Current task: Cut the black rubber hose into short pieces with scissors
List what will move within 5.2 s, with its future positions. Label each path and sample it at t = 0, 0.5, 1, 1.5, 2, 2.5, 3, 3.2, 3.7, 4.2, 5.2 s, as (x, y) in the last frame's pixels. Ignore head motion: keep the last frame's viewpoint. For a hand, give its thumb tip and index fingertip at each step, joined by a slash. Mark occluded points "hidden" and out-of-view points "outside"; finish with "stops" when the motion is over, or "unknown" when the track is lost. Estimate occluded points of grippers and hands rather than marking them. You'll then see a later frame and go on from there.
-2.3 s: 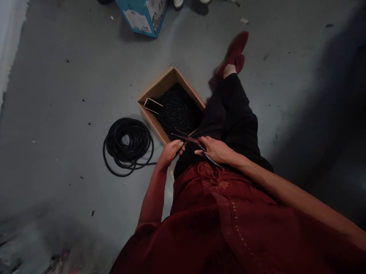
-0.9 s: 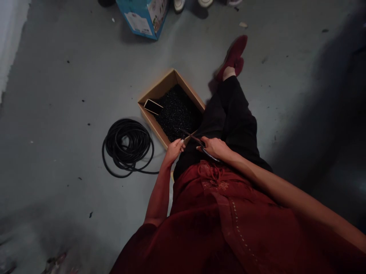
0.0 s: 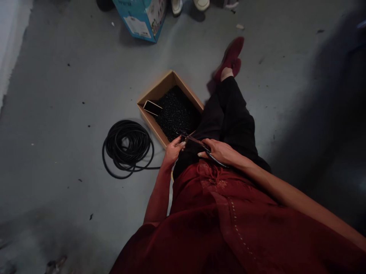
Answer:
left hand: (185, 143)/(184, 136) (185, 143)/(188, 140) (186, 145)/(188, 145) (188, 146)/(188, 141) (185, 145)/(185, 142) (181, 146)/(184, 144) (180, 146)/(183, 147) (179, 146)/(182, 146) (180, 144)/(181, 143) (178, 142)/(178, 137) (184, 142)/(185, 138)

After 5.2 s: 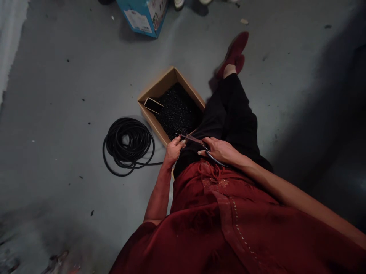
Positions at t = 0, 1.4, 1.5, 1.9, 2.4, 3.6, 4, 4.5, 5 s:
large scissors: (200, 142) (198, 142) (198, 142) (198, 142) (197, 142) (193, 137) (192, 136) (194, 138) (200, 138)
coiled black rubber hose: (134, 146) (134, 146) (134, 146) (133, 146) (133, 147) (118, 134) (122, 145) (127, 147) (127, 148)
left hand: (185, 140)/(186, 136) (185, 143)/(188, 141) (185, 143)/(188, 142) (188, 143)/(190, 142) (187, 143)/(189, 144) (186, 141)/(188, 147) (185, 138)/(187, 138) (183, 140)/(183, 139) (182, 139)/(186, 146)
right hand: (199, 152)/(203, 144) (197, 153)/(201, 145) (197, 154)/(200, 145) (196, 153)/(200, 144) (198, 151)/(201, 146) (199, 149)/(201, 141) (196, 148)/(200, 140) (195, 146)/(200, 143) (196, 143)/(201, 141)

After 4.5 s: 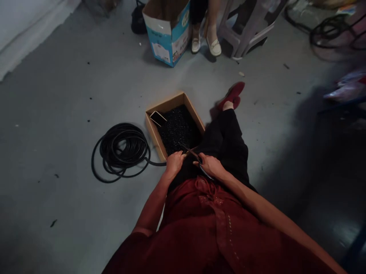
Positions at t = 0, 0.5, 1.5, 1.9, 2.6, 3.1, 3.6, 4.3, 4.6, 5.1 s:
large scissors: (194, 155) (200, 156) (203, 140) (209, 138) (205, 161) (202, 161) (201, 159) stops
coiled black rubber hose: (129, 151) (129, 152) (137, 150) stops
left hand: (184, 155)/(183, 154) (183, 153)/(185, 161) (195, 164)/(198, 155) (193, 160)/(192, 153) (183, 153)/(185, 149) (186, 155)/(188, 151) (186, 157)/(188, 152) (187, 159)/(190, 154) (188, 159)/(191, 158) (189, 158)/(189, 164)
right hand: (194, 162)/(199, 161) (196, 159)/(199, 158) (197, 155)/(198, 146) (201, 149)/(203, 143) (203, 169)/(203, 161) (200, 169)/(200, 160) (198, 168)/(200, 160) (197, 165)/(201, 163) stops

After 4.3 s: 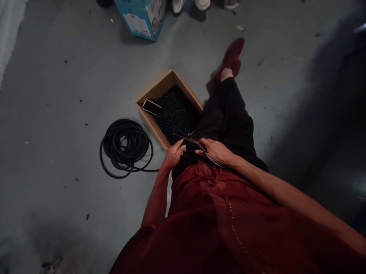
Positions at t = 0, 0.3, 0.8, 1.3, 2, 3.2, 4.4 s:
left hand: (184, 146)/(187, 141) (185, 146)/(189, 144) (186, 145)/(187, 151) (184, 145)/(185, 141) (183, 145)/(183, 141) (182, 145)/(183, 138) (177, 140)/(177, 138)

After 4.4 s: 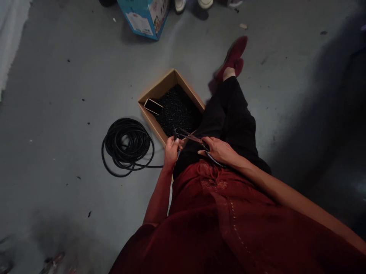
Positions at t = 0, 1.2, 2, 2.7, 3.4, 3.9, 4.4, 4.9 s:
left hand: (179, 139)/(179, 137) (183, 143)/(185, 140) (184, 145)/(185, 141) (188, 147)/(183, 141) (184, 148)/(186, 144) (183, 147)/(186, 145) (183, 145)/(183, 141) (185, 144)/(186, 137)

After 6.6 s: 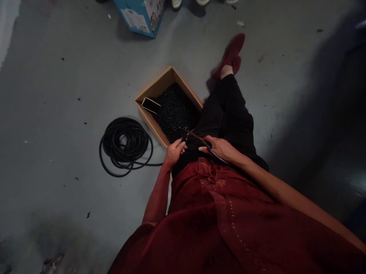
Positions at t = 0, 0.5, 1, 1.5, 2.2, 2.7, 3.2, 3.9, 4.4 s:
left hand: (184, 143)/(187, 139) (185, 144)/(188, 137) (185, 145)/(187, 137) (184, 144)/(187, 145) (184, 144)/(185, 150) (185, 144)/(185, 141) (185, 145)/(185, 143) (184, 144)/(184, 137) (186, 143)/(187, 135)

